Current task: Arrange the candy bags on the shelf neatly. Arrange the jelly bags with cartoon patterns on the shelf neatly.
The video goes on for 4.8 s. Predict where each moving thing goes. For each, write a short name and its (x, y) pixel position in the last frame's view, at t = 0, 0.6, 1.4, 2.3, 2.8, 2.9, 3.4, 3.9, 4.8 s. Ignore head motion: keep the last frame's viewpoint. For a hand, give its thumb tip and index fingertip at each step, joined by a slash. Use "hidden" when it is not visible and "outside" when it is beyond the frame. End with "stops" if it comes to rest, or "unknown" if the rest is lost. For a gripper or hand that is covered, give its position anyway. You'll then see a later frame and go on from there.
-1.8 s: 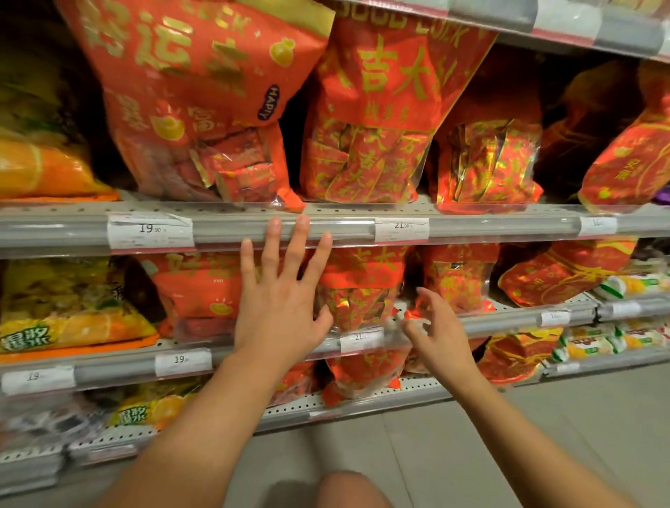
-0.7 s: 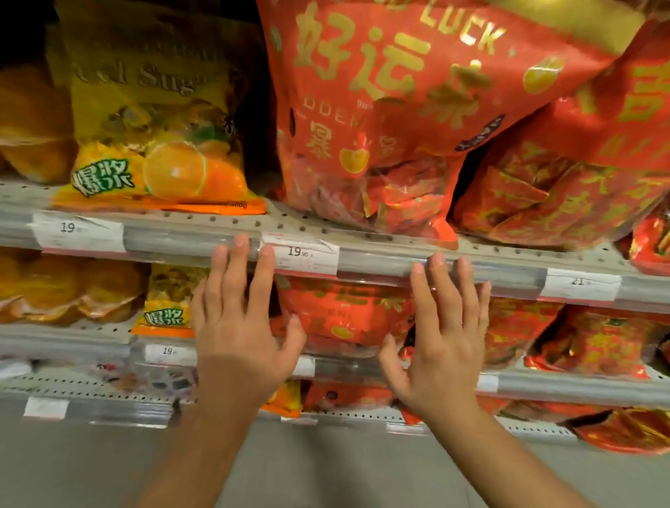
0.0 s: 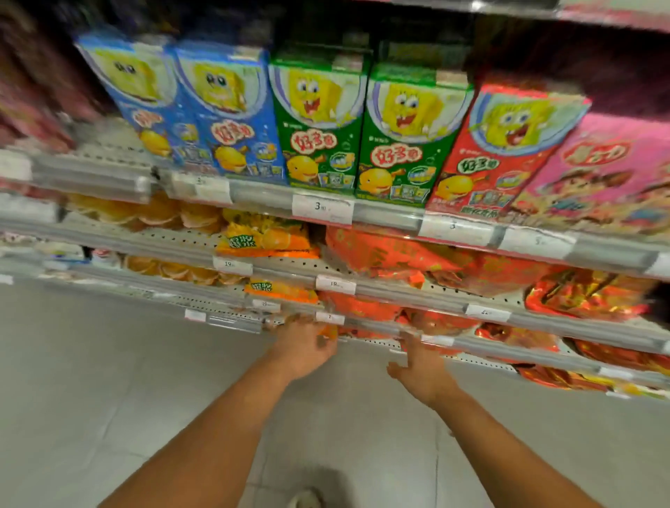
pink cartoon jelly pouch: hidden (16, 98) (16, 98) (16, 98) (14, 98) (24, 111) outside outside hidden
left hand: (337, 334)/(329, 329) outside outside outside outside outside outside outside unknown
right hand: (391, 364)/(403, 325) outside outside outside outside outside outside outside unknown

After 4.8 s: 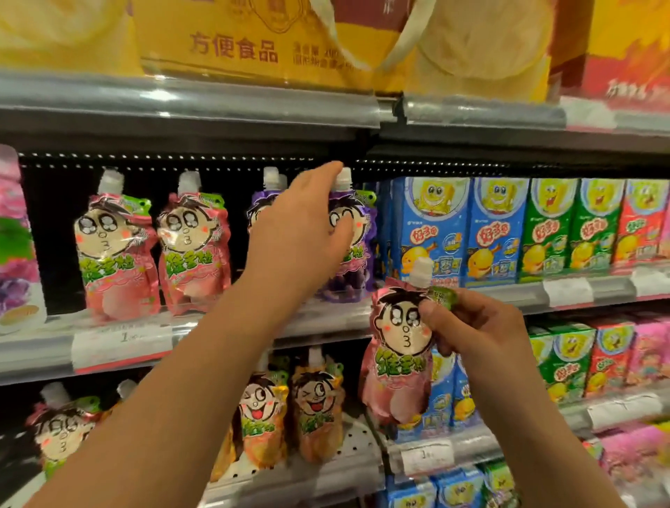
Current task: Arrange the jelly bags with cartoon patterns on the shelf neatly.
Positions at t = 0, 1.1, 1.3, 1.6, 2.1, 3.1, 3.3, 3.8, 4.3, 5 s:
pink cartoon jelly pouch: (399, 356) (380, 267) (361, 232) (348, 234) (342, 244) (342, 258) stops
purple cartoon jelly pouch: (353, 249) (260, 346) (239, 375) (243, 385) (246, 388) outside outside outside outside outside
left hand: (350, 213)/(339, 158) (264, 284)/(252, 280) (245, 319)/(241, 314) (243, 337)/(240, 326) (245, 340)/(249, 322) outside outside outside outside outside
right hand: (426, 304)/(425, 319) (409, 229)/(405, 234) (383, 195)/(385, 201) (355, 202)/(362, 208) (361, 212)/(370, 185) outside outside outside outside outside

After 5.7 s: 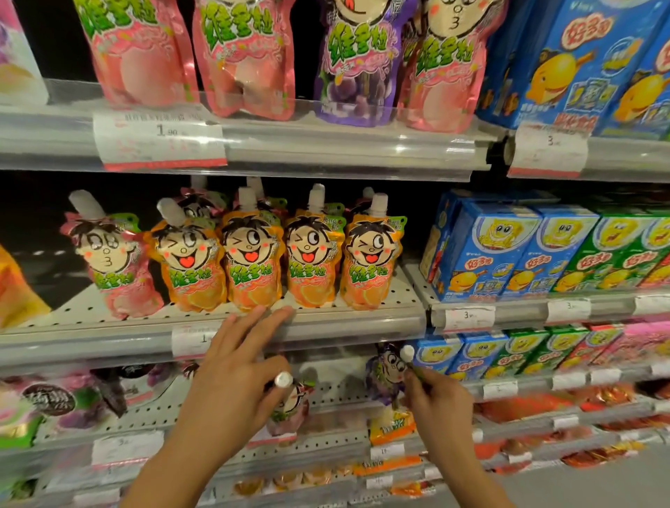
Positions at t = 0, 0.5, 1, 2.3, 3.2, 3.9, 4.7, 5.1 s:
purple cartoon jelly pouch: (388, 374) (377, 368) (378, 363) stops
pink cartoon jelly pouch: (289, 406) (294, 404) (295, 399) (470, 300) (489, 332) (465, 323) (491, 11) (373, 5)
purple cartoon jelly pouch: (359, 56) (359, 56) (359, 56) (359, 56) (373, 38) (389, 25) (304, 278) (296, 285)
left hand: (288, 396)/(284, 392) (296, 383)/(290, 388) (294, 377)/(286, 386) outside outside outside (336, 260)/(316, 238) (330, 271)/(299, 244)
right hand: (410, 372)/(404, 392) (390, 370)/(386, 383) (384, 390)/(388, 374) (509, 282)/(513, 290) (546, 335)/(529, 323) (493, 308)/(513, 314) outside outside

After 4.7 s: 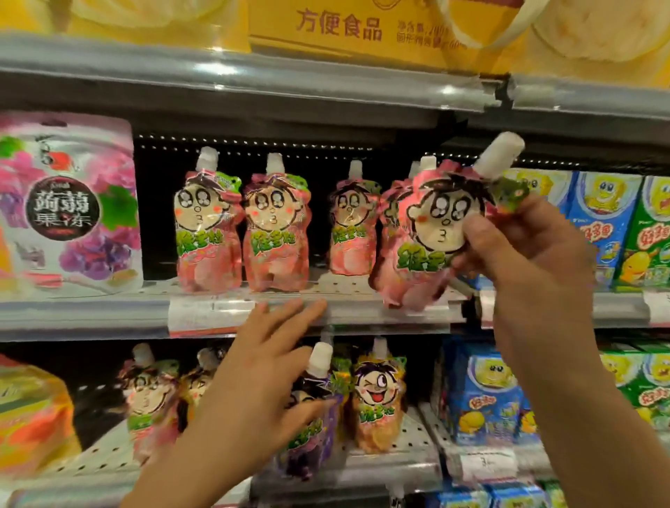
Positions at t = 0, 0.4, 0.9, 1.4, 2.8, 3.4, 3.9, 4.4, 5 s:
pink cartoon jelly pouch: (429, 239) (357, 222) (358, 233) (358, 263) stops
purple cartoon jelly pouch: (311, 424) (304, 431) (314, 422) (322, 429) outside outside stops
left hand: (336, 412)/(321, 387) (333, 419)/(308, 392) (334, 406)/(317, 377) (344, 401)/(321, 373) outside outside/(242, 490) outside/(246, 487) outside/(244, 485) outside/(243, 487)
right hand: (468, 218)/(474, 216) (384, 190)/(391, 196) (380, 208)/(383, 206) (394, 394)/(385, 390) outside (341, 503)/(339, 503) outside outside outside

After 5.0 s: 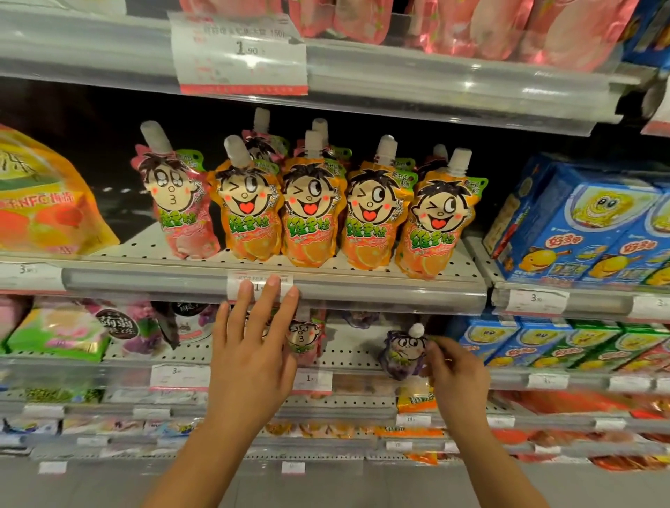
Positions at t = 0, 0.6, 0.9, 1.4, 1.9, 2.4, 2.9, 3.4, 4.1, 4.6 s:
purple cartoon jelly pouch: (404, 353) (368, 338) (369, 339) (379, 334) stops
pink cartoon jelly pouch: (304, 338) (304, 338) (304, 338) (304, 338) (304, 334) (317, 354) (429, 360) (510, 376) (537, 376) (496, 246)
orange cartoon jelly pouch: (435, 225) (435, 225) (435, 225) (435, 225) (435, 225) (435, 225) (435, 225) (435, 225) (449, 249) (357, 338)
left hand: (285, 349)/(286, 291) (287, 349)/(288, 291) (284, 351)/(286, 292) (284, 352)/(289, 293) (282, 357)/(288, 294) (284, 352)/(289, 293) (297, 335)/(295, 295) (443, 243)/(452, 202) (472, 235)/(461, 225) (365, 320)/(357, 311)
right hand: (432, 344)/(424, 344) (396, 322)/(387, 329) (396, 325)/(391, 329) (341, 352)/(335, 339) (312, 331)/(324, 298) (329, 343)/(327, 342) (457, 340)/(454, 346) (552, 367)/(538, 358) (571, 357)/(573, 365) (545, 222)/(543, 216)

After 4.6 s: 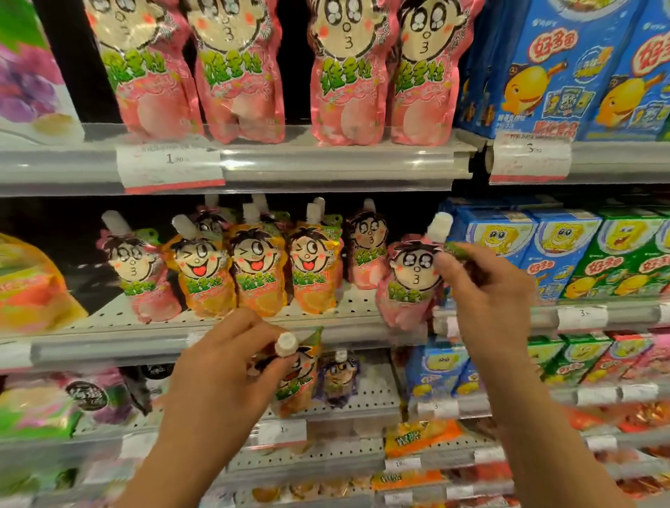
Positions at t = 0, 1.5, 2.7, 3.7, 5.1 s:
pink cartoon jelly pouch: (410, 281) (373, 265) stops
orange cartoon jelly pouch: (296, 377) (347, 453) (379, 376) stops
pink cartoon jelly pouch: (279, 367) (279, 367) hidden (283, 373) (164, 426)
left hand: (293, 359)/(288, 352) (352, 426)/(350, 404) (299, 388)/(286, 361) (279, 376)/(280, 373) (179, 402)/(180, 396)
right hand: (439, 257)/(438, 252) (361, 431)/(379, 438) (387, 413)/(385, 404) (376, 379)/(384, 323) (351, 313)/(350, 283)

